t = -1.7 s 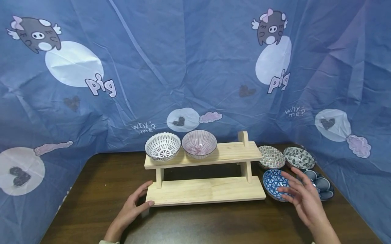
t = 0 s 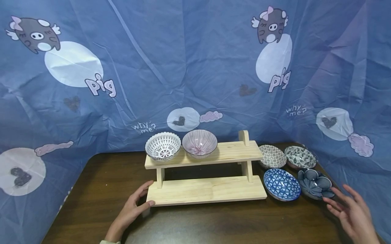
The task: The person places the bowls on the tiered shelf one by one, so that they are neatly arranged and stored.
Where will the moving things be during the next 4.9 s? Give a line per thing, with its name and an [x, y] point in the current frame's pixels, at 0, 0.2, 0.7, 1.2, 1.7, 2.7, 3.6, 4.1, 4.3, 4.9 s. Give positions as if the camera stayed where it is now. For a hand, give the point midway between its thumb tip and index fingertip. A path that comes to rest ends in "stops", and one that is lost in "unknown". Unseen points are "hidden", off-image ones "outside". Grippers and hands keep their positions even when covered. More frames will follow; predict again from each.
dark blue flower-shaped bowl: [315, 184] [315, 184] [315, 184] [315, 184] [316, 184] [316, 185] [320, 185] [322, 179] [319, 178] [308, 170]
right hand: [333, 183] [335, 184] [332, 185] [324, 187] [322, 185] [322, 184] [327, 186] [330, 180] [328, 178] [316, 169]

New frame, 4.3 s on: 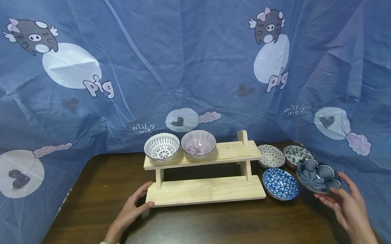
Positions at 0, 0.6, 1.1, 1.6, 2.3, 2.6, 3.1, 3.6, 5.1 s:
dark blue flower-shaped bowl: [318, 177] [306, 169] [294, 161] [280, 155] [261, 152] [253, 150] [243, 148] [238, 146] [236, 144]
right hand: [326, 177] [314, 169] [303, 160] [288, 152] [269, 146] [262, 144] [251, 143] [248, 141] [253, 139]

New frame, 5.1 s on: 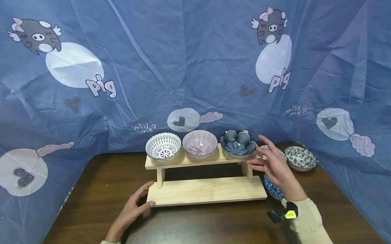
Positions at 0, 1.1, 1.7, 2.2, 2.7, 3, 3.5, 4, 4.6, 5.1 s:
blue triangle-patterned bowl: [274, 188] [274, 188] [274, 188] [274, 188] [274, 188] [282, 185] [283, 184] [283, 184] [284, 186] [289, 185]
right hand: [254, 139] [298, 168] [304, 183] [296, 186] [291, 184] [290, 183] [289, 182] [289, 183] [291, 185] [297, 184]

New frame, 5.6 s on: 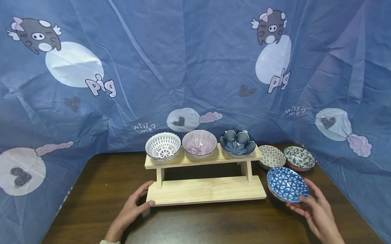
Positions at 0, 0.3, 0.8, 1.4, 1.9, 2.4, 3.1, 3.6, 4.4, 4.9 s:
blue triangle-patterned bowl: [287, 184] [281, 185] [269, 185] [252, 185] [238, 184] [225, 183] [211, 184] [202, 184] [192, 184] [186, 185]
right hand: [295, 184] [289, 183] [277, 182] [260, 180] [246, 178] [234, 177] [221, 177] [213, 177] [202, 177] [197, 177]

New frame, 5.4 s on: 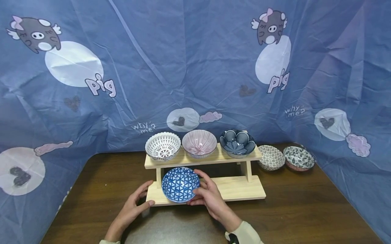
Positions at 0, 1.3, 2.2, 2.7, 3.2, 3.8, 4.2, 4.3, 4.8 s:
right hand: [192, 177] [193, 175] [220, 174] [244, 173] [270, 171] [291, 169] [301, 169] [302, 169] [309, 166]

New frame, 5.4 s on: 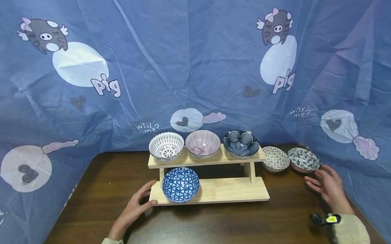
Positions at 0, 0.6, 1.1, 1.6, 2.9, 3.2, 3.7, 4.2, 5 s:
gray floral bowl with reddish exterior: [304, 160] [304, 160] [304, 160] [304, 160] [310, 166] [310, 167] [311, 168] [309, 170] [301, 176]
right hand: [312, 163] [309, 162] [307, 162] [307, 162] [314, 167] [315, 169] [316, 169] [315, 171] [309, 176]

